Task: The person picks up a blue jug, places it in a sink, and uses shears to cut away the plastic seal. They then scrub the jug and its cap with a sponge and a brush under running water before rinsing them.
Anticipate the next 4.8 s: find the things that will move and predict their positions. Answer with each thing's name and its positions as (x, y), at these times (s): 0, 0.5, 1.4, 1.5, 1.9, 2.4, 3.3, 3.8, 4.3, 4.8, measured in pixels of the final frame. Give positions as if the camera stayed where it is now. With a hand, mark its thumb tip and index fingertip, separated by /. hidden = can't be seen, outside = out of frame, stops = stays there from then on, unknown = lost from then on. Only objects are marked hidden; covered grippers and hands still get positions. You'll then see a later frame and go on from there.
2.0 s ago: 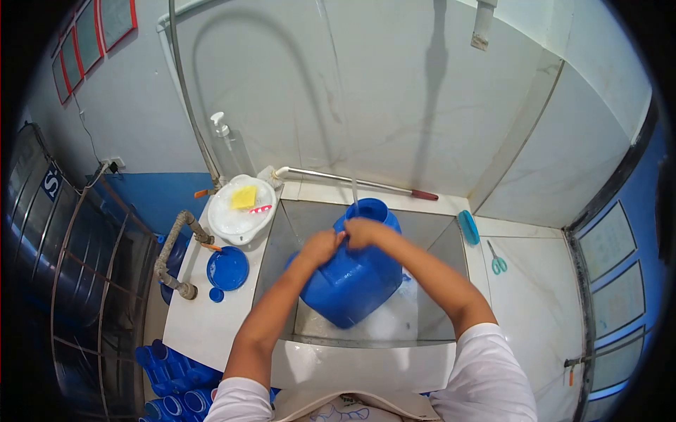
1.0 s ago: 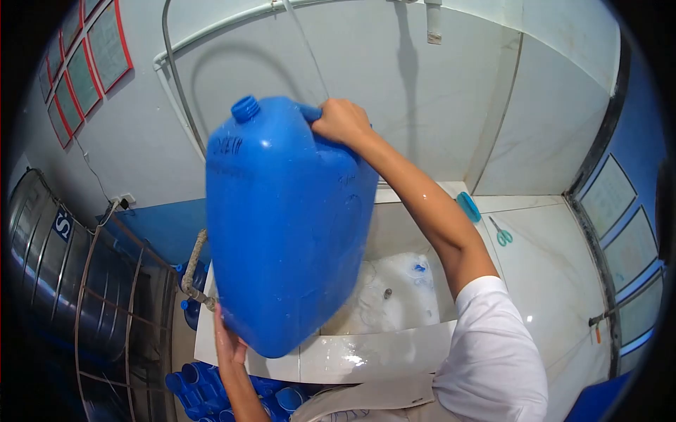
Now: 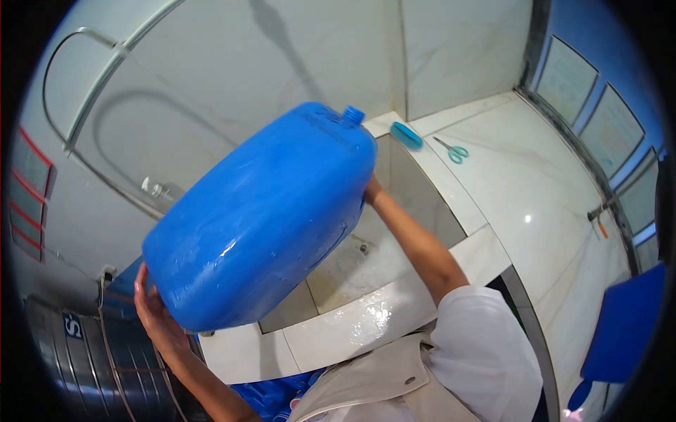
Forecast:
blue plastic jug: (264, 216) (316, 162) (323, 238) (319, 237) (313, 240) (318, 221) (327, 229) (323, 231) (314, 231) (310, 235)
left hand: (132, 283)/(151, 260) (310, 69)/(269, 49) (301, 235)/(290, 229) (297, 235)/(287, 231) (291, 240)/(281, 238) (292, 192)/(278, 185) (294, 212)/(287, 227) (293, 214)/(286, 228) (285, 215)/(273, 215) (291, 210)/(284, 215)
right hand: (336, 166)/(334, 154) (322, 197)/(321, 187) (281, 192)/(279, 186) (270, 176)/(271, 174) (267, 179)/(271, 177) (261, 167)/(258, 173) (455, 182)/(462, 175) (360, 187)/(361, 186) (269, 166)/(263, 176) (286, 202)/(284, 190)

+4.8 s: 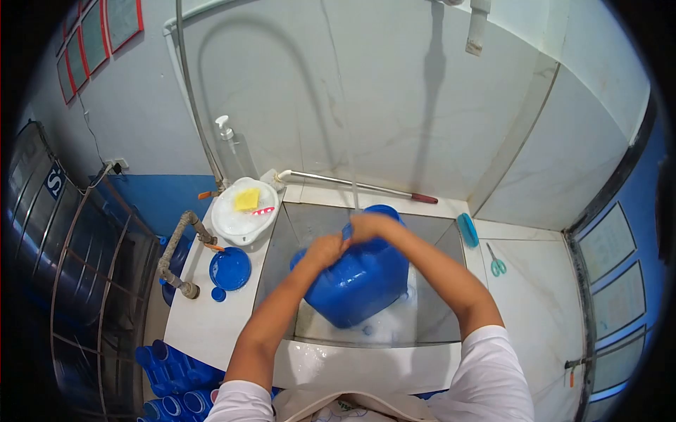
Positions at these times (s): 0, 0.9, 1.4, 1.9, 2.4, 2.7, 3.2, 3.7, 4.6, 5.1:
blue plastic jug: (355, 272) (301, 237) (268, 239) (310, 235) (427, 246) (427, 225) (380, 281) (356, 274) (369, 267) (355, 275)
left hand: (352, 241)/(340, 240) (240, 304)/(264, 302) (186, 308)/(208, 300) (167, 271)/(188, 263) (517, 240)/(486, 148) (557, 219)/(498, 106) (373, 255)/(358, 233) (335, 262)/(326, 255) (357, 245)/(359, 233) (334, 260)/(338, 252)
right hand: (353, 232)/(355, 220) (311, 124)/(330, 112) (300, 129)/(323, 123) (394, 187)/(400, 177) (405, 256)/(405, 246) (415, 243)/(413, 234) (395, 245)/(407, 221) (357, 205)/(359, 201) (350, 188)/(345, 191) (352, 197)/(346, 199)

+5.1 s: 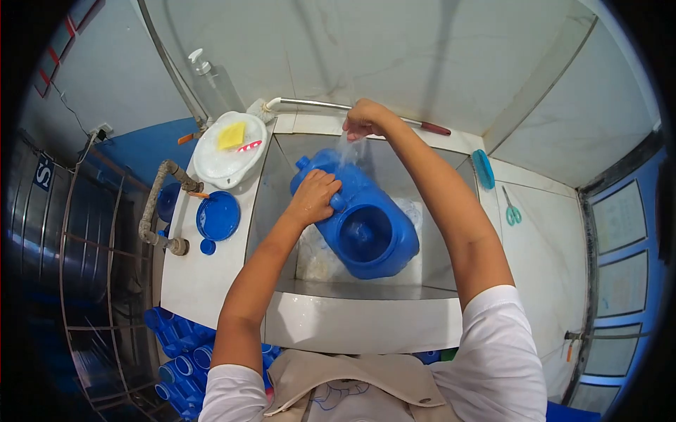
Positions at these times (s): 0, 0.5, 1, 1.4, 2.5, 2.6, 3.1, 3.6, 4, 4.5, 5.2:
blue plastic jug: (357, 216) (354, 216) (299, 149) (226, 168) (264, 197) (222, 183) (274, 181) (401, 151) (436, 155) (450, 163) (438, 164)
orange valve lever: (200, 194) (200, 194) (200, 194) (200, 194) (200, 194) (200, 194) (200, 194) (200, 194) (202, 196) (184, 186) (184, 185)
left hand: (331, 198)/(336, 189) (361, 201)/(351, 189) (259, 221)/(276, 221) (164, 275)/(193, 263) (182, 289)/(202, 276) (157, 288)/(177, 274) (120, 270)/(137, 235) (180, 140)/(189, 124) (189, 180)/(190, 181) (170, 170)/(174, 170) (168, 171)/(176, 169)
right hand: (352, 123)/(345, 125) (352, 186)/(342, 155) (283, 35)/outside (299, 13)/(320, 8) (284, 47)/(320, 40) (269, 32)/(311, 29) (399, 104)/(390, 96) (409, 206)/(395, 196) (411, 209)/(398, 200) (420, 212)/(406, 199) (423, 213)/(410, 198)

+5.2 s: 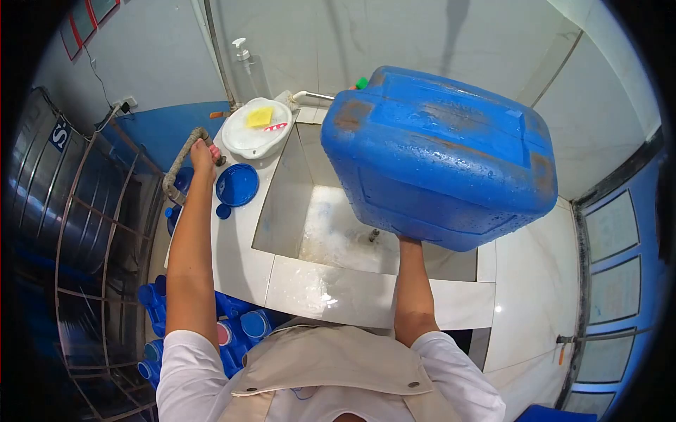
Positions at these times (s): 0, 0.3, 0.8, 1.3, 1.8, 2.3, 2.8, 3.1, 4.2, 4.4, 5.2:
blue plastic jug: (438, 156) (430, 156) (426, 156) (423, 155) (425, 155) (428, 155) (430, 144) (427, 106) (405, 205) (397, 199) (382, 195)
orange valve lever: (212, 151) (208, 150) hidden hidden hidden hidden (220, 154) (223, 162) stops
left hand: (200, 136)/(206, 136) (207, 141)/(197, 135) (211, 141)/(199, 134) (213, 141)/(199, 134) (213, 140)/(200, 134) (213, 146)/(204, 135) (239, 149)/(215, 134) unknown

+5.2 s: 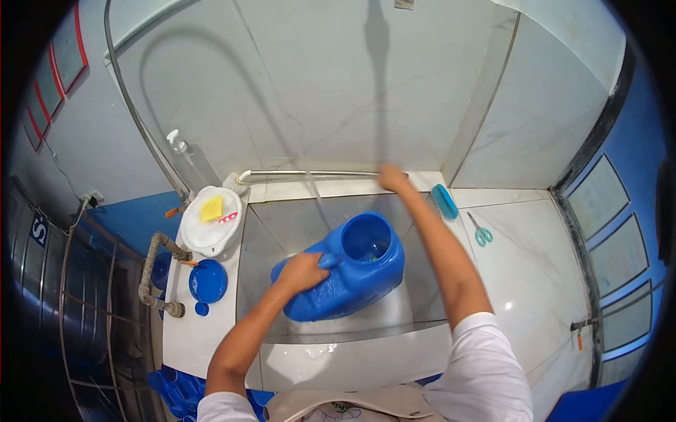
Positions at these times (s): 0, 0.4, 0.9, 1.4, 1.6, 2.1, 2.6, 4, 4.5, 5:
blue plastic jug: (343, 269) (273, 266) (269, 285) (277, 287) (275, 288) (276, 285) (275, 284) (352, 259) (377, 292) (370, 298)
small blue cap: (202, 309) (202, 309) (202, 309) (202, 309) (202, 309) (202, 309) (202, 309) (202, 309) (235, 277) (276, 238)
teal scrub brush: (445, 202) (410, 195) (377, 191) (342, 187) hidden hidden hidden (450, 209) stops
left hand: (326, 268)/(323, 258) (214, 301)/(210, 266) (203, 331)/(186, 300) (213, 336)/(198, 309) (213, 338)/(198, 309) (217, 333)/(200, 305) (217, 334)/(200, 306) (338, 231)/(339, 222) (211, 296)/(203, 287) (275, 241)/(274, 233)
right hand: (377, 179)/(381, 178) (414, 193)/(415, 185) (334, 231)/(323, 242) (346, 218)/(337, 226) (344, 245)/(338, 247) (351, 228)/(345, 236) (347, 228)/(341, 233) (314, 197)/(323, 199) (396, 267)/(398, 273) (308, 177)/(307, 182)

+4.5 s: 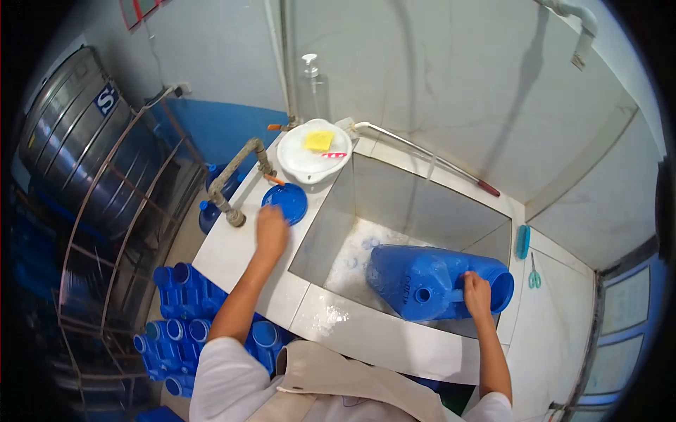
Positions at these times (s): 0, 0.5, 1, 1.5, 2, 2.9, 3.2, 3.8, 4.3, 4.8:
small blue cap: (323, 210) (379, 193) (393, 225) (407, 259) (420, 293) (419, 282) (421, 295) stops
large round blue lid: (285, 204) (285, 204) (285, 204) (285, 204) (285, 204) (285, 204) (285, 204) (422, 190) (417, 184) (417, 174)
left hand: (286, 219)/(282, 207) (380, 195)/(380, 187) (426, 159)/(429, 162) (424, 157)/(428, 159) (424, 300)/(425, 280) (427, 306)/(435, 296) (346, 233)/(341, 218) (414, 167)/(418, 172) (423, 173)/(423, 174) (417, 195)/(421, 189)
right hand: (472, 267)/(468, 273) (432, 153)/(428, 157) (431, 150)/(426, 150) (429, 146)/(426, 149) (441, 216)/(437, 212) (450, 263)/(448, 256) (449, 229)/(450, 229) (432, 142)/(428, 144) (433, 136)/(430, 139) (427, 143)/(427, 146)

